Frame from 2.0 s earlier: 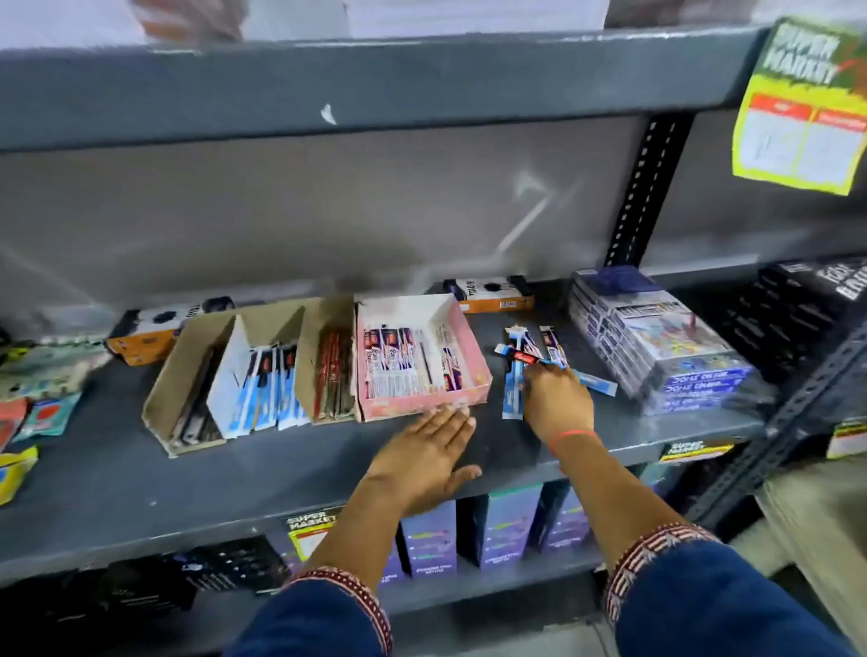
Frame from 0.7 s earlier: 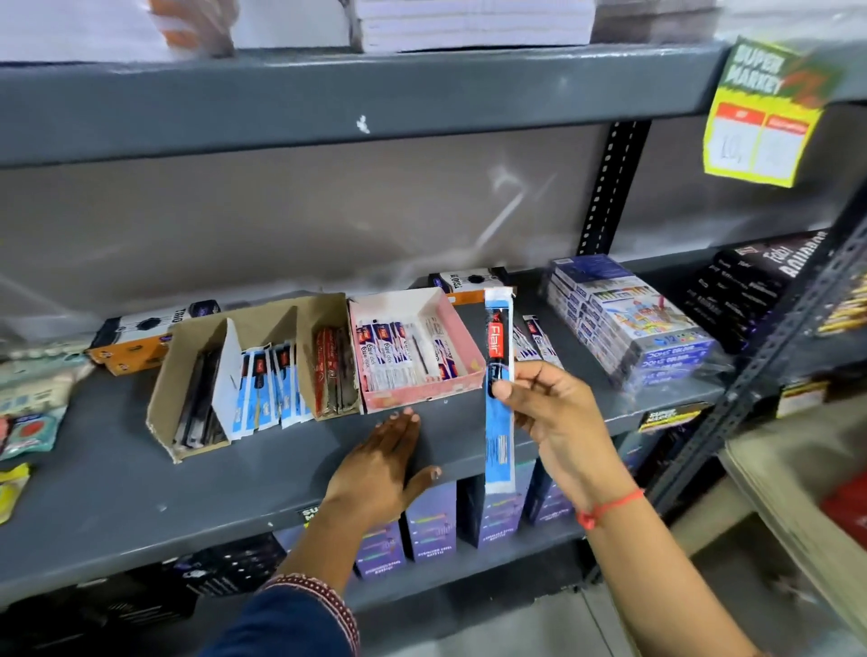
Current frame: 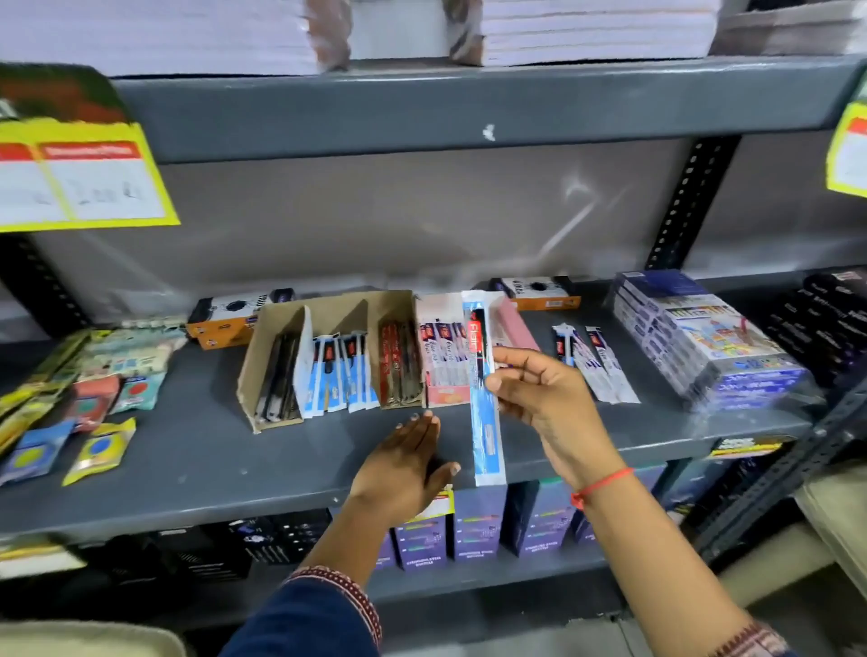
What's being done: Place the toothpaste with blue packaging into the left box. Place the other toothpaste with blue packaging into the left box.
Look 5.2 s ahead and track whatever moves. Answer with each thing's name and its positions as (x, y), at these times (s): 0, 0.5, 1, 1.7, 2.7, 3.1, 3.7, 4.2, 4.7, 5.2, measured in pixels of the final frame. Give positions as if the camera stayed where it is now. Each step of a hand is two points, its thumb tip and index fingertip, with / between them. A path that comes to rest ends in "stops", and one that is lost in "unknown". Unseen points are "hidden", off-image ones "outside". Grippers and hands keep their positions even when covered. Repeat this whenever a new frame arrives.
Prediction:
blue slim toothpaste packet: (484, 389) (336, 358) (339, 374) hidden hidden hidden hidden hidden hidden hidden
blue slim toothpaste packet: (566, 351) (566, 351) (566, 351) (566, 351) (566, 351) (569, 355) (505, 364) (470, 375) (334, 355) (341, 379)
left hand: (456, 461)/(434, 410) (311, 462)/(293, 421) (305, 470)/(294, 439) (400, 470)/(390, 423) (513, 460)/(500, 405) (515, 460)/(502, 405) (448, 451)/(426, 407) (437, 451)/(417, 406) (302, 461)/(287, 427) (290, 468)/(288, 451)
right hand: (484, 384)/(484, 357) (345, 348)/(331, 335) (345, 345)/(345, 350) (471, 306)/(459, 297) (575, 369)/(583, 361) (562, 368)/(573, 365) (498, 387)/(504, 371) (464, 390)/(469, 379) (344, 353)/(334, 342) (333, 353)/(340, 354)

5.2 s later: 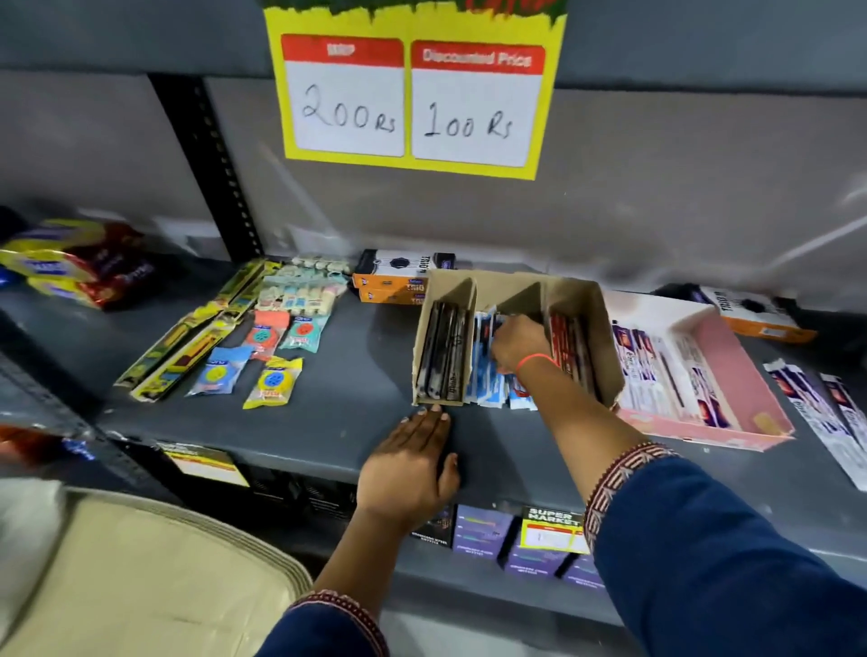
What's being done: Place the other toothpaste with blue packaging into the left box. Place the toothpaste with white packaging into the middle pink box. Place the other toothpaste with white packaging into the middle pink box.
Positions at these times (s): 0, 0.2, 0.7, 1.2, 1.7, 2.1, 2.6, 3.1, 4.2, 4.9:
white slim toothpaste packet: (820, 423) (820, 423) (820, 423) (820, 423) (820, 423) (821, 385) outside (835, 399) (663, 363) hidden
left hand: (452, 457)/(442, 433) (452, 458)/(443, 435) (486, 455)/(471, 409) (700, 514)/(691, 458) (722, 521)/(715, 458) (724, 522)/(718, 460) (722, 520)/(714, 457) (690, 503)/(677, 444) (689, 503)/(679, 444) (758, 519)/(746, 463)
right hand: (499, 337)/(500, 337) (516, 345)/(515, 337) (634, 339)/(614, 334) (811, 392)/(783, 371) (836, 434)/(823, 417) (835, 425)/(829, 414) (866, 390)/outside (765, 429)/(803, 415) (648, 374)/(640, 370) (836, 440)/(833, 425)

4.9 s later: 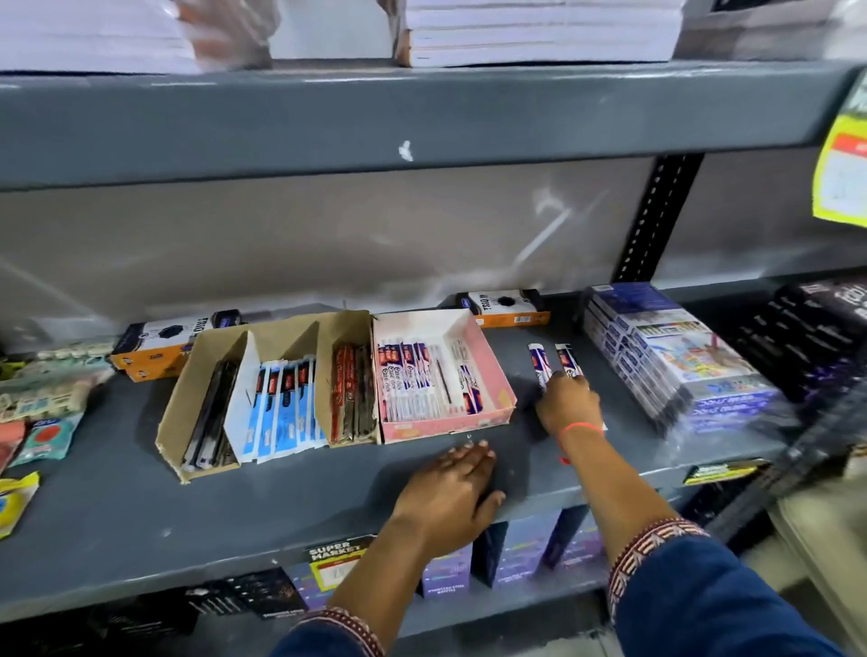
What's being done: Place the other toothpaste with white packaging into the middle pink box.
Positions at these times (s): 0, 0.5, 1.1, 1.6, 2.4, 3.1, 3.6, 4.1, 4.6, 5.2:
white slim toothpaste packet: (545, 375) (541, 379) (521, 360) (482, 369) (406, 361) hidden hidden hidden hidden hidden
white slim toothpaste packet: (572, 367) (572, 367) (572, 367) (572, 367) (572, 367) (572, 367) (581, 389) (549, 350) (491, 362) (411, 361)
left hand: (500, 485)/(492, 438) (497, 479)/(491, 438) (486, 479)/(482, 438) (475, 476)/(468, 435) (470, 489)/(468, 458) (476, 474)/(474, 431) (474, 473)/(472, 431) (477, 474)/(472, 432) (474, 476)/(468, 435) (434, 483)/(430, 438)
right hand: (554, 397)/(557, 385) (541, 387)/(555, 379) (506, 385)/(521, 372) (477, 389)/(488, 371) (416, 382)/(415, 379) (594, 397)/(601, 386) (592, 410)/(603, 404) (504, 393)/(530, 388) (472, 397)/(489, 395) (429, 387)/(430, 385)

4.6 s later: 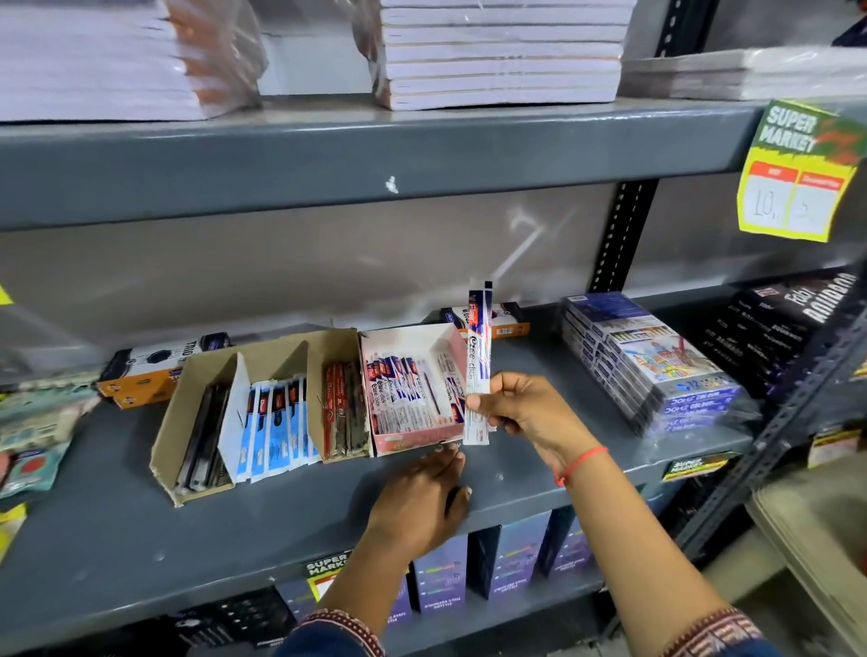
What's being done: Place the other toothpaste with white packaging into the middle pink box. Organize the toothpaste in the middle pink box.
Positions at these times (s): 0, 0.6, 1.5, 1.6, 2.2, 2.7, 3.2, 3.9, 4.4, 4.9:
white slim toothpaste packet: (478, 364) (407, 373) hidden hidden hidden hidden hidden hidden hidden hidden
white slim packet with dark stripe: (431, 389) (431, 389) (431, 389) (431, 389) (431, 389) (437, 380) (442, 371) (432, 347) (446, 380) (444, 385)
left hand: (467, 482)/(460, 444) (429, 491)/(423, 448) (434, 488)/(427, 445) (440, 488)/(431, 446) (459, 488)/(452, 444) (462, 517)/(452, 474) (463, 509)/(453, 467) (463, 489)/(453, 443) (470, 522)/(458, 484) (460, 490)/(450, 445)
right hand: (463, 404)/(478, 402) (420, 399)/(421, 396) (519, 399)/(501, 395) (519, 398)/(502, 397) (449, 403)/(453, 396) (456, 389)/(451, 392) (459, 383)/(459, 381) (464, 354)/(460, 349) (453, 358)/(438, 357) (455, 359)/(439, 359)

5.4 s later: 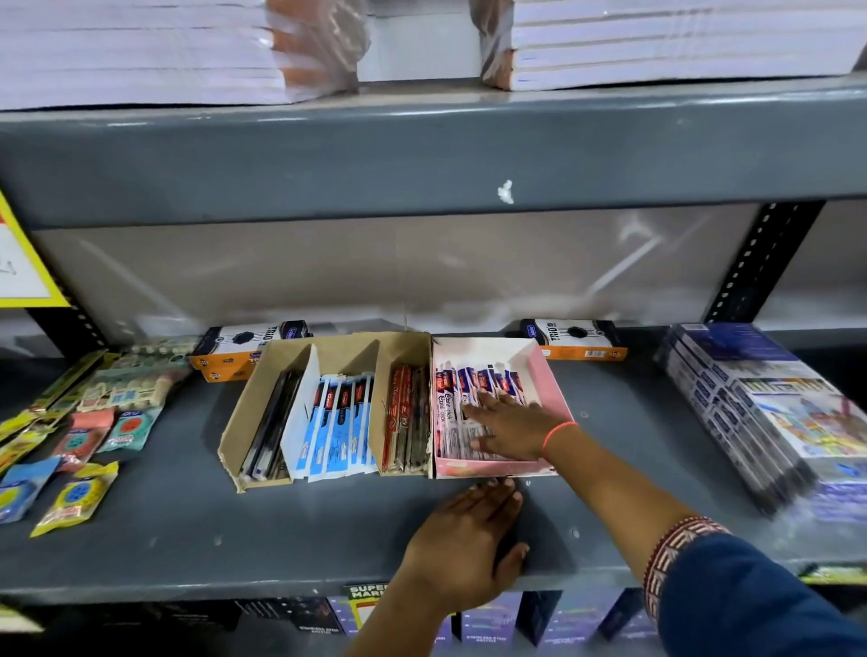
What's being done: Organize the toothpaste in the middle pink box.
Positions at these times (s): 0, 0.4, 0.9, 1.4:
left hand: (522, 536)/(517, 482) (520, 550)/(517, 501) (518, 543)/(514, 494) (518, 531)/(516, 478)
right hand: (469, 443)/(462, 401) (465, 439)/(470, 394) (447, 442)/(446, 404) (475, 412)/(478, 367)

